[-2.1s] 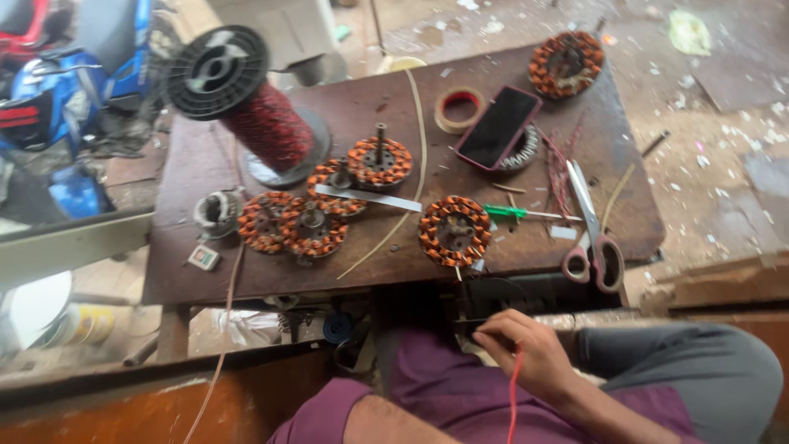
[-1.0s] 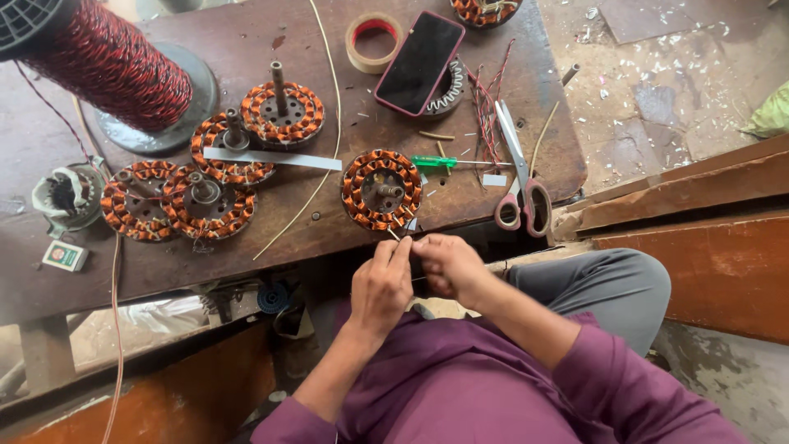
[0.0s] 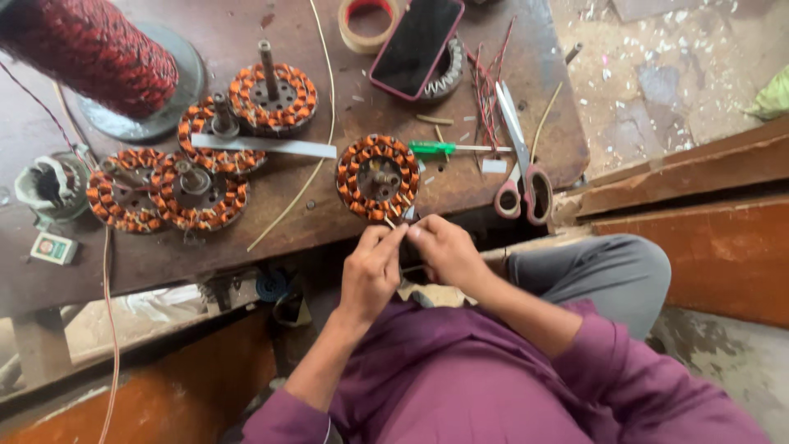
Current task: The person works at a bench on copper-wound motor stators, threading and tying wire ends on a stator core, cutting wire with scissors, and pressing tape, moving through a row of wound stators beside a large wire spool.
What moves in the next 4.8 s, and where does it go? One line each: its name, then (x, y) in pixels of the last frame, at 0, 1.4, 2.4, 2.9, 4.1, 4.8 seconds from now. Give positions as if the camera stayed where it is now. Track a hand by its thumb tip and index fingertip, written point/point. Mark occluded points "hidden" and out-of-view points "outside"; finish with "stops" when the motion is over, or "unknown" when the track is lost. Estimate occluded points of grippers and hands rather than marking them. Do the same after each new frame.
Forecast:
left hand: (395, 244)/(403, 224) (400, 242)/(403, 227) (404, 243)/(409, 227) (405, 244)/(391, 231) (391, 245)/(397, 229) (389, 273)/(400, 254)
right hand: (414, 223)/(414, 225) (417, 229)/(421, 242) (417, 240)/(418, 230) (438, 201)/(445, 168) (407, 242)/(408, 236) (411, 237)/(411, 228)

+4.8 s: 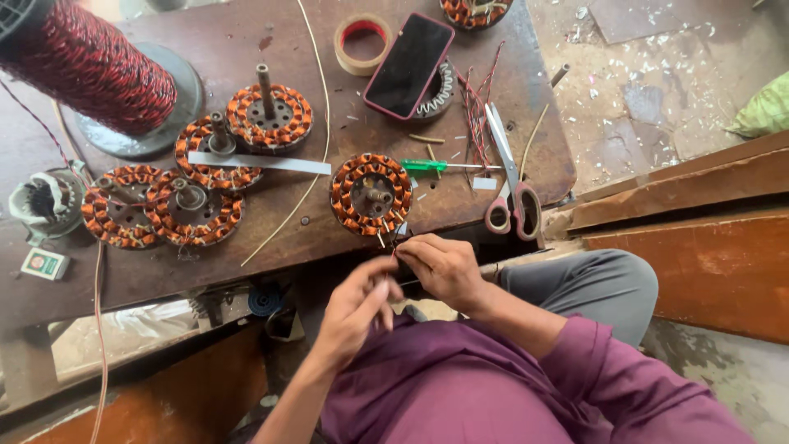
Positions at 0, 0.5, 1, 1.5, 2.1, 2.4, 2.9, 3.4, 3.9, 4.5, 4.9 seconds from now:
scissors with pink handles: (510, 176) (510, 176) (510, 176) (510, 176) (510, 176) (510, 176) (510, 176) (510, 176) (518, 177) (530, 253) (496, 266)
red lead wire: (394, 253) (345, 257) (337, 250) (332, 242) (365, 265) stops
thin yellow insulating sleeving: (530, 138) (530, 138) (530, 138) (530, 138) (530, 138) (530, 138) (530, 138) (525, 139) (481, 171) (492, 171) (498, 203)
wooden bench drawer: (485, 248) (485, 248) (485, 248) (485, 248) (485, 248) (485, 248) (457, 265) (474, 268) (485, 258) stops
left hand: (382, 290)/(393, 271) (301, 296)/(313, 267) (264, 237)/(269, 239) (265, 243)/(273, 237) (273, 298)/(232, 290) (331, 298)/(322, 293) (463, 314)/(449, 290) (485, 317)/(474, 289) (479, 203)/(480, 194) (476, 202)/(475, 189) (513, 227)/(506, 190)
right hand: (403, 254)/(403, 246) (398, 248)/(394, 248) (401, 232)/(397, 247) (396, 241)/(394, 237) (484, 213)/(485, 204) (507, 209)/(526, 181) (542, 235)/(545, 221) (532, 142)/(539, 145) (516, 202)/(524, 187) (544, 306)/(520, 252) (527, 344)/(494, 268)

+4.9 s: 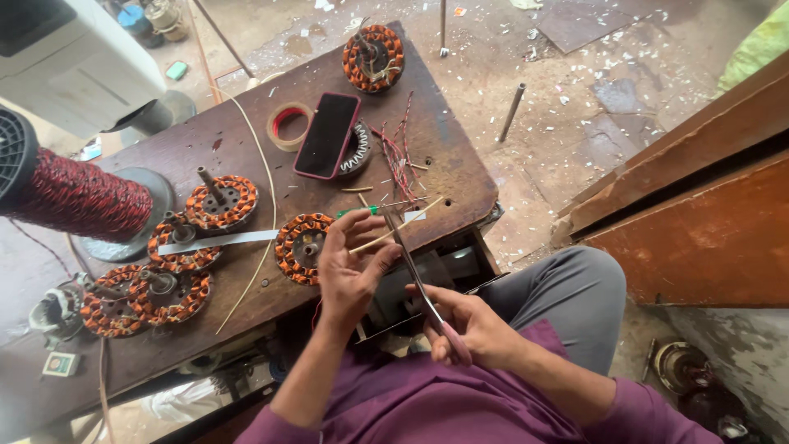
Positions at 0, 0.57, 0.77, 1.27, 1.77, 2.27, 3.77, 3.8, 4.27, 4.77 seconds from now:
scissors with pink handles: (419, 286) (410, 275) (424, 293) (451, 273) (442, 272) (430, 175) stops
red lead wire: (315, 311) (315, 311) (315, 311) (315, 311) (315, 311) (315, 311) (315, 311) (315, 311) (325, 300) (331, 312)
thin yellow insulating sleeving: (394, 229) (406, 238) (377, 217) (410, 237) (423, 245) (397, 264) (368, 286) (360, 287) (336, 304) (350, 346)
left hand: (390, 249)/(374, 219) (393, 246)/(393, 238) (365, 229)/(370, 223) (401, 245)/(412, 244) (407, 260)/(415, 247) (397, 279)/(384, 247) (309, 309)/(287, 292) (295, 309)/(277, 290) (304, 324)/(328, 301) (317, 352)/(317, 322)
right hand: (431, 352)/(405, 288) (421, 330)/(398, 287) (432, 353)/(407, 296) (447, 318)/(453, 270) (444, 320)/(436, 278) (417, 253)/(414, 231) (358, 296)/(356, 291) (353, 299)/(351, 293) (328, 310)/(330, 315) (342, 360)/(354, 371)

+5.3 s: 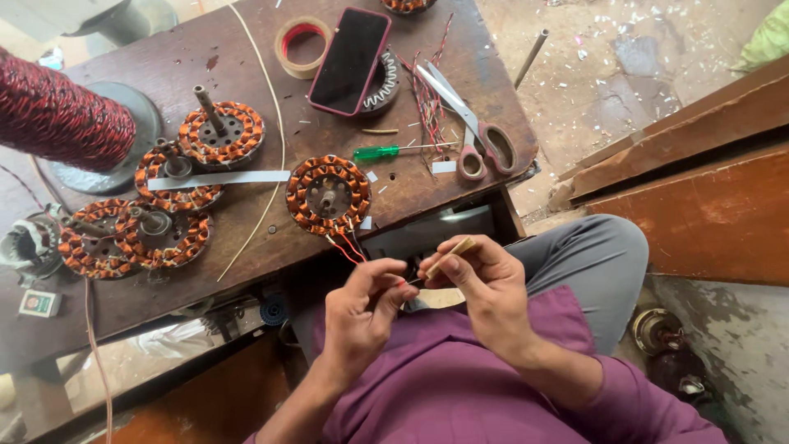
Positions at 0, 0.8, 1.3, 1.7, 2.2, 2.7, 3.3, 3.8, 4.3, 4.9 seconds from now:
red lead wire: (360, 258) (347, 261) (341, 259) (348, 261) (345, 264) (335, 265) (344, 264) (336, 258) stops
thin yellow insulating sleeving: (450, 257) (431, 252) (425, 257) (412, 268) (406, 278) (394, 267) (412, 243) (411, 225) (411, 225) (404, 219)
left hand: (404, 287)/(404, 272) (403, 285)/(402, 286) (394, 283)/(398, 274) (392, 288)/(399, 279) (389, 290)/(394, 282) (387, 289)/(384, 259) (396, 287)/(389, 260) (383, 265)/(384, 260) (386, 263)/(386, 259) (382, 258)/(381, 250)
right hand: (452, 256)/(443, 249) (425, 260)/(420, 255) (416, 268)/(411, 261) (413, 246)/(401, 246) (397, 265)/(393, 269) (404, 275)/(394, 274) (411, 256)/(404, 255) (408, 239)/(400, 235) (409, 236)/(398, 219) (402, 233)/(396, 218)

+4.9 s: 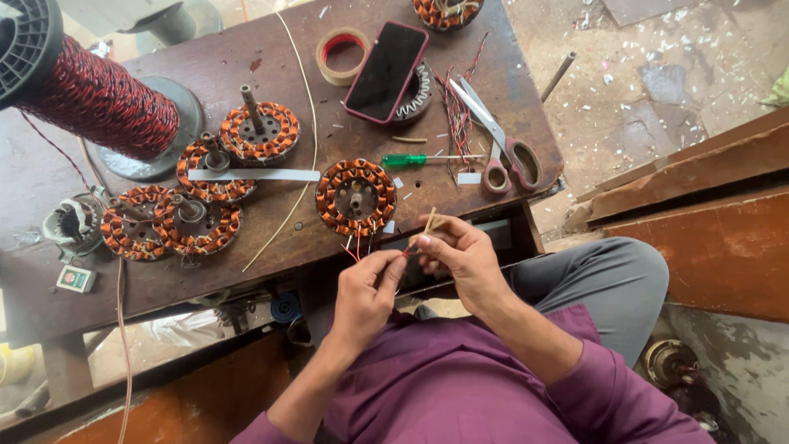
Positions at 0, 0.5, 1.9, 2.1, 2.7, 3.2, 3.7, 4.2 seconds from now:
red lead wire: (359, 255) (361, 254) (353, 252) (353, 249) (399, 241) (400, 238) (401, 244) (404, 250)
thin yellow insulating sleeving: (428, 226) (424, 229) (411, 221) (417, 226) (424, 213) (428, 215) (423, 220) (425, 222)
right hand: (424, 240)/(420, 225) (432, 238)/(430, 240) (420, 239)/(412, 227) (418, 233)/(406, 222) (409, 229)/(405, 229) (424, 222)/(412, 220) (420, 234)/(420, 236) (407, 230)/(411, 235)

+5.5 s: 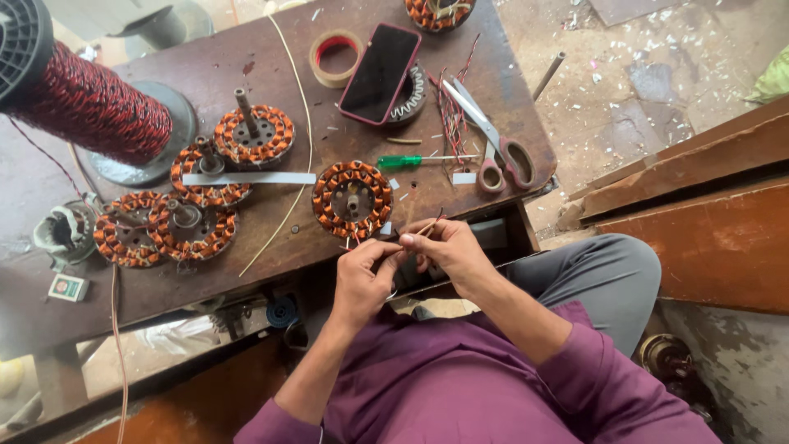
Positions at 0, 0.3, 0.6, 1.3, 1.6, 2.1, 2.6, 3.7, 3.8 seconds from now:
red lead wire: (404, 249) (385, 258) (386, 268) (390, 292) (384, 288) (388, 275) (394, 274) (385, 276) (385, 281)
thin yellow insulating sleeving: (419, 227) (421, 225) (406, 236) (370, 262) (369, 258) (368, 249) (367, 240) (366, 250) (365, 248)
left hand: (402, 255)/(402, 250) (405, 249)/(396, 229) (415, 238)/(416, 222) (405, 338)/(417, 319) (405, 342)/(417, 325) (382, 271)/(397, 273) (377, 246)/(386, 255) (377, 272)/(390, 276) (372, 271)/(388, 272)
right hand: (410, 238)/(405, 234) (418, 237)/(408, 234) (405, 249)/(400, 243) (387, 272)/(381, 247) (376, 281)/(388, 274) (396, 284)/(399, 267) (400, 289)/(411, 270) (389, 294)/(395, 287) (387, 301)/(396, 298)

